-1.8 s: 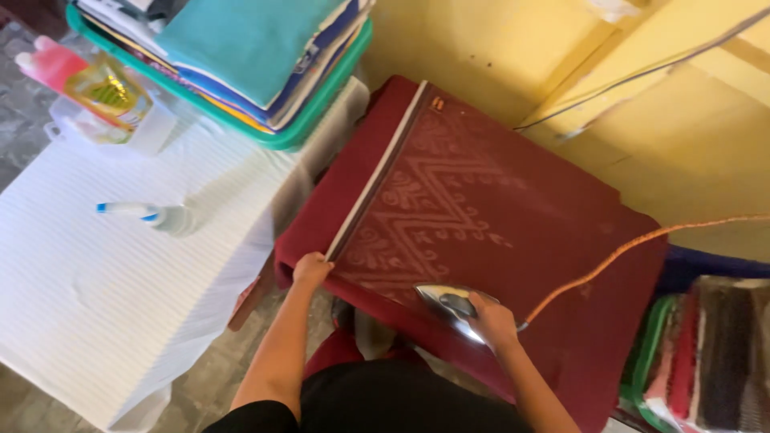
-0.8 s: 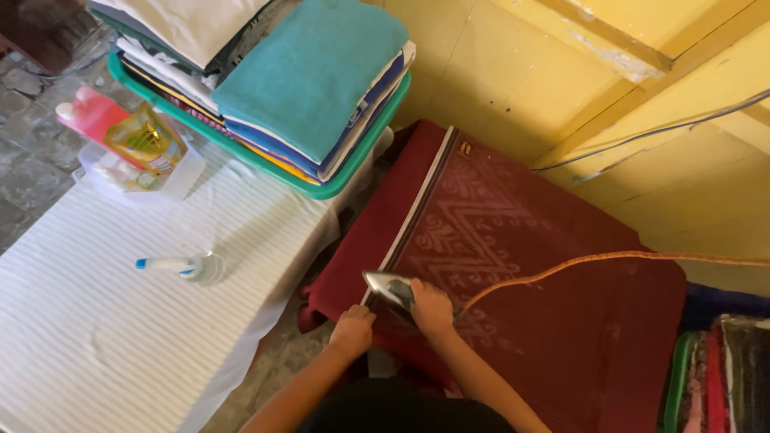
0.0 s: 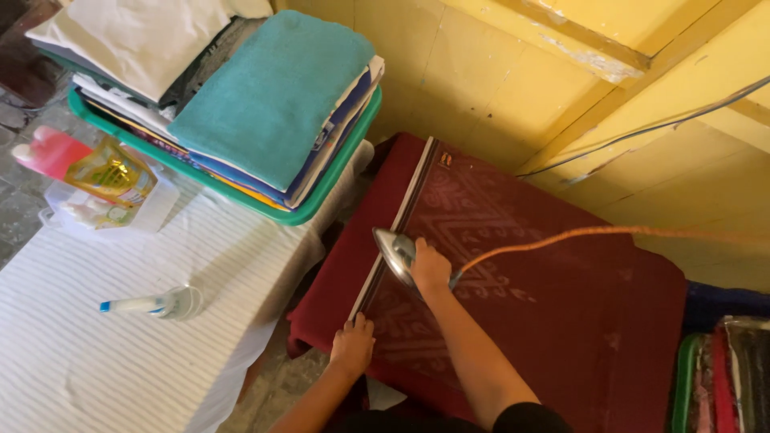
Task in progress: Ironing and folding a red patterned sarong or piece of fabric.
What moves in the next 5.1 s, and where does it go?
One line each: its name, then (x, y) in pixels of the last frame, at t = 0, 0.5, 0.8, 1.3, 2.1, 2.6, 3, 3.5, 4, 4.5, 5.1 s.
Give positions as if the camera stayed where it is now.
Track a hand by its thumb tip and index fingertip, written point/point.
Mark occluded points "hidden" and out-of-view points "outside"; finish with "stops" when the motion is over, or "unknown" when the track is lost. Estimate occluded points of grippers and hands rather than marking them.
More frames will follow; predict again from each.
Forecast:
silver clothes iron with orange cord: (402, 256) (451, 287) (501, 300) (584, 325) (576, 338) (441, 321) (504, 336) (630, 418) (530, 384) (554, 391) (541, 395)
left hand: (373, 343)/(368, 326) (388, 325)/(380, 295) (389, 322)/(381, 297) (446, 345)/(442, 314) (408, 342)/(402, 313) (380, 345)/(380, 317) (379, 343)/(381, 316) (385, 346)/(374, 306) (368, 333)/(353, 336) (363, 333)/(347, 339) (360, 332)/(349, 333)
right hand: (414, 260)/(420, 249) (459, 296)/(469, 285) (514, 306)/(520, 296) (597, 331)/(606, 330) (590, 342)/(597, 339) (449, 328)/(454, 315) (515, 343)/(523, 338) (645, 428)/(659, 427) (536, 399)/(541, 379) (568, 404)/(571, 382) (559, 403)/(562, 389)

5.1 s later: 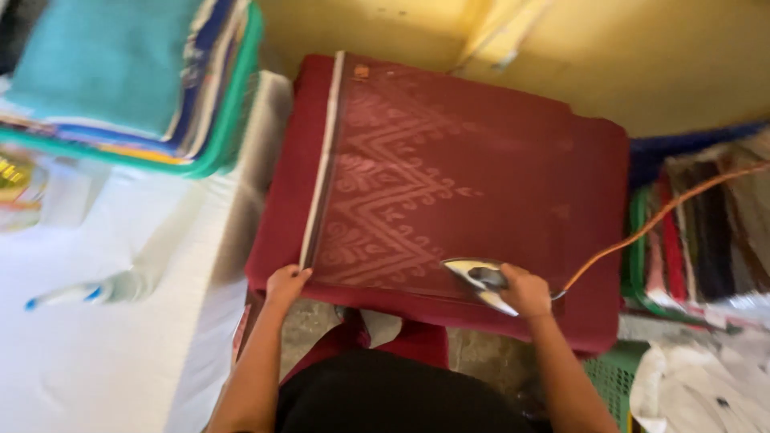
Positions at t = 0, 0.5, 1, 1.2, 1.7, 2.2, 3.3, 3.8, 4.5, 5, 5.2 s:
silver clothes iron with orange cord: (486, 283) (361, 274) (336, 273) (343, 271) (328, 226) (330, 212) (339, 241) (382, 184) (458, 196) (537, 203) (556, 208)
left hand: (311, 270)/(302, 274) (299, 273)/(295, 272) (302, 280)/(296, 280) (305, 279)/(296, 282) (305, 282)/(294, 283) (306, 283)/(294, 283) (303, 281)/(289, 275) (304, 284)/(303, 245) (353, 261)/(332, 233) (374, 262)/(355, 237) (380, 265)/(362, 238)
right hand: (502, 286)/(503, 273) (373, 276)/(374, 265) (348, 277)/(347, 263) (357, 276)/(356, 262) (343, 222)/(343, 214) (348, 213)/(348, 203) (357, 243)/(347, 229) (392, 186)/(401, 171) (472, 195)/(479, 191) (545, 202)/(559, 203) (566, 210)/(581, 210)

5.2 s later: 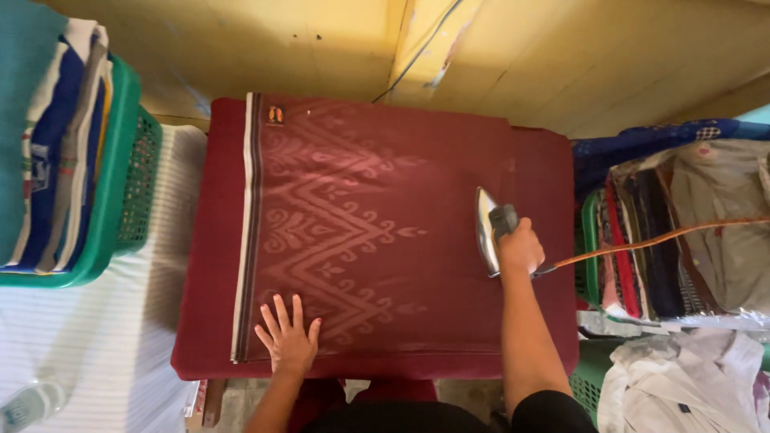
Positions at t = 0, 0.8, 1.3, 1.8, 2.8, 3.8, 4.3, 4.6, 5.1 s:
silver clothes iron with orange cord: (497, 230) (519, 235) (401, 239) (263, 284) (489, 274) (344, 321) (442, 307) (525, 326) (415, 328)
left hand: (318, 320)/(295, 294) (315, 321)/(298, 296) (250, 345)/(237, 323) (258, 342)/(242, 343) (259, 335)/(241, 335) (256, 339)/(243, 342) stops
right hand: (507, 231)/(522, 229) (532, 234)/(543, 230) (412, 237)/(419, 228) (271, 297)/(274, 270) (494, 278)/(512, 275) (356, 327)/(359, 316) (447, 316)/(461, 301) (538, 328)/(550, 324) (427, 342)/(431, 321)

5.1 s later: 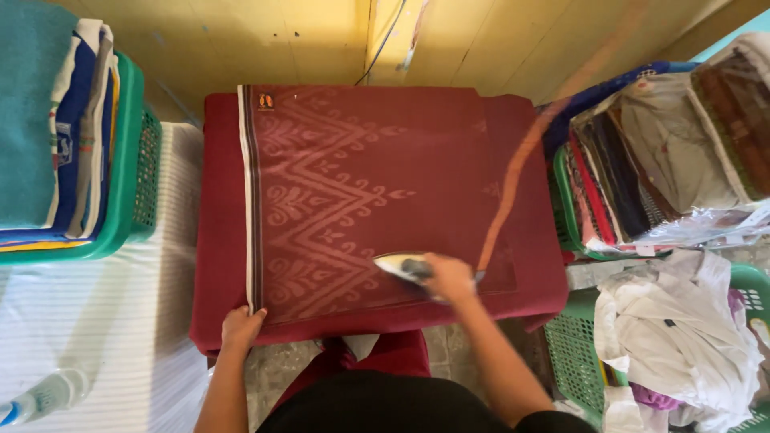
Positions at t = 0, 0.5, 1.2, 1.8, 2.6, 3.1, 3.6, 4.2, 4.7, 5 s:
silver clothes iron with orange cord: (411, 269) (464, 259) (399, 279) (262, 314) (253, 314) (315, 298) (404, 280) (487, 270) (379, 268) (297, 278)
left hand: (265, 309)/(252, 316) (263, 308)/(250, 319) (258, 310)/(251, 320) (228, 335)/(218, 340) (231, 337)/(215, 326) (275, 325)/(258, 302) (325, 322)/(319, 292) (332, 323)/(324, 293) (278, 317)/(265, 311) (259, 329)/(245, 321)
right hand: (425, 280)/(426, 260) (475, 268)/(476, 245) (413, 280)/(406, 265) (277, 311)/(273, 299) (270, 306)/(264, 298) (336, 293)/(331, 287) (422, 283)/(416, 271) (507, 272)/(502, 256) (396, 266)/(388, 253) (309, 277)/(308, 266)

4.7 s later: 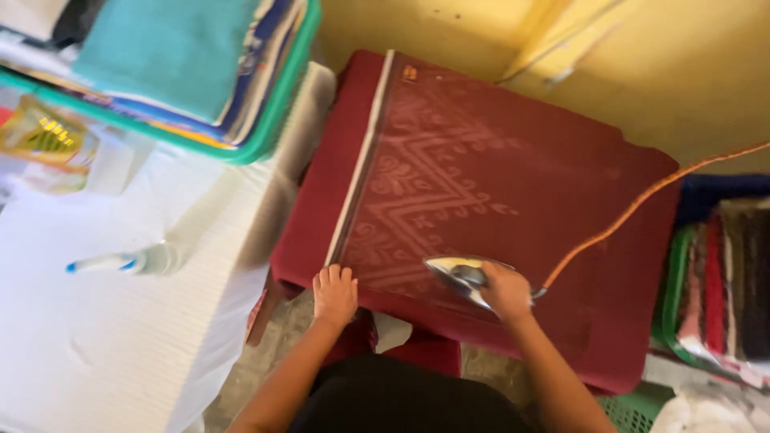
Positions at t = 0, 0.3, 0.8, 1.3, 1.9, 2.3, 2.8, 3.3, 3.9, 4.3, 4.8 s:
silver clothes iron with orange cord: (467, 278) (390, 255) (342, 238) (360, 194) (379, 146) (367, 209) (406, 245) (435, 179) (441, 220) (470, 260) (508, 194)
left hand: (356, 282)/(347, 272) (336, 285)/(327, 272) (335, 292)/(330, 273) (335, 293)/(330, 272) (335, 294)/(327, 269) (334, 277)/(330, 261) (364, 273)/(349, 241) (366, 275)/(351, 242) (386, 271)/(371, 233) (410, 281)/(399, 237) (411, 280)/(400, 238)
right hand: (484, 282)/(482, 267) (401, 259)/(404, 248) (362, 239)/(358, 230) (375, 194)/(379, 181) (390, 144)/(397, 130) (382, 213)/(388, 202) (420, 252)/(422, 240) (447, 178)/(456, 169) (449, 227)/(458, 216) (480, 268)/(488, 258) (529, 198)/(532, 189)

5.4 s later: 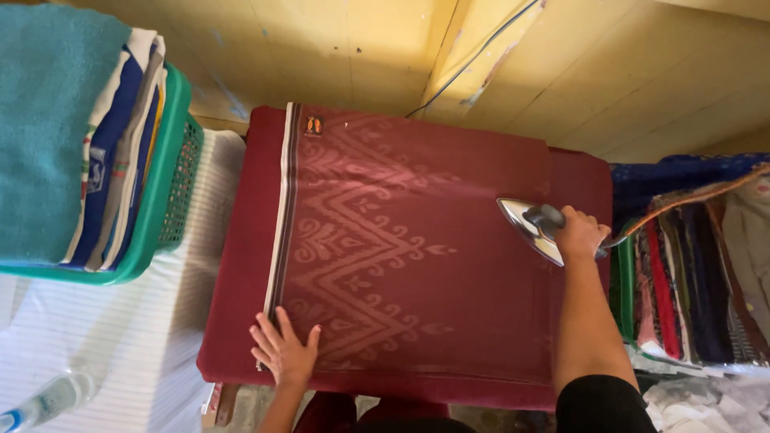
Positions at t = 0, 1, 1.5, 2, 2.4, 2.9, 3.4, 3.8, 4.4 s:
silver clothes iron with orange cord: (537, 226) (403, 208) (298, 205) (300, 208) (341, 204) (399, 208) (461, 212) (503, 219) (537, 229)
left hand: (318, 328)/(277, 307) (320, 354)/(263, 314) (318, 354)/(263, 314) (318, 353)/(262, 314) (323, 351)/(266, 311) stops
right hand: (564, 225)/(565, 218) (411, 209)/(419, 191) (310, 207)/(299, 185) (320, 207)/(298, 186) (361, 207)/(343, 182) (421, 211)/(408, 185) (485, 213)/(474, 192) (528, 222)/(519, 201) (560, 234)/(553, 213)

